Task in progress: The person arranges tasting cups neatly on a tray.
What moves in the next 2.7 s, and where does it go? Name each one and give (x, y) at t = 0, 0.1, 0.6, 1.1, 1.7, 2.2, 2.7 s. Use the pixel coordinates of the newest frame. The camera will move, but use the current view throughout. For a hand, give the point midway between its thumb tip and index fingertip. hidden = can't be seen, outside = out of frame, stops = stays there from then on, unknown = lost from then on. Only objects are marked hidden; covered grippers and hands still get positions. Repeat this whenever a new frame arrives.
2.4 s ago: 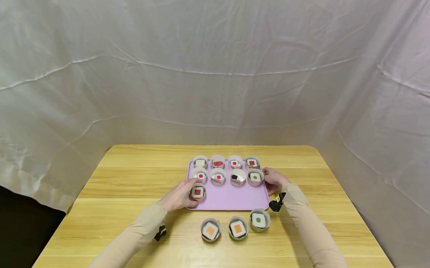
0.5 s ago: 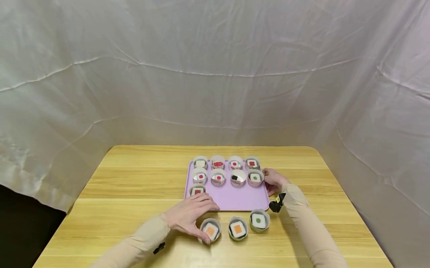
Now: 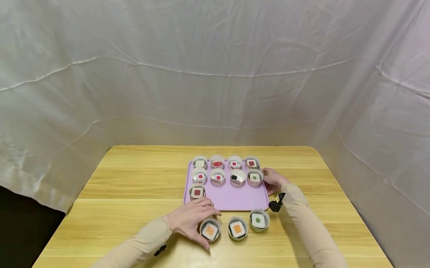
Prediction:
tasting cup with orange square sushi: (210, 230) (210, 230) (210, 230) (210, 229) (212, 214) (216, 203) (217, 197)
left hand: (216, 231) (217, 232) (216, 233) (217, 230) (219, 211) (222, 198) (223, 191)

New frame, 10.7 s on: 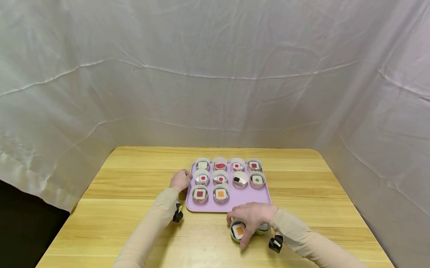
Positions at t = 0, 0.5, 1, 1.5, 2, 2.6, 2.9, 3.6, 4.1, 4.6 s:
tasting cup with orange square sushi: (240, 231) (240, 231) (240, 231) (240, 231) (238, 228) (240, 217) (242, 211) (244, 197) (243, 193) (242, 192)
right hand: (236, 237) (236, 239) (238, 238) (238, 239) (237, 236) (238, 224) (238, 216) (240, 199) (238, 195) (238, 195)

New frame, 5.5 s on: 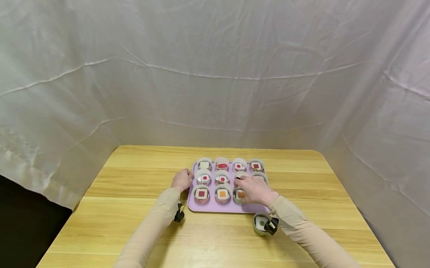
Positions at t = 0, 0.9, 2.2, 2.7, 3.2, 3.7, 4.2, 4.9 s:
right hand: (240, 194) (241, 193) (249, 210) (251, 213) (253, 224) (256, 229) stops

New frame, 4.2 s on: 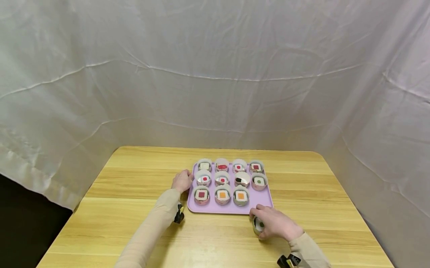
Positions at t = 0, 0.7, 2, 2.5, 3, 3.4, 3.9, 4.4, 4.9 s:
tasting cup with green dot sushi: (263, 225) (262, 225) (261, 210) (262, 203) (263, 199) stops
right hand: (258, 230) (259, 230) (257, 211) (258, 202) (260, 198) stops

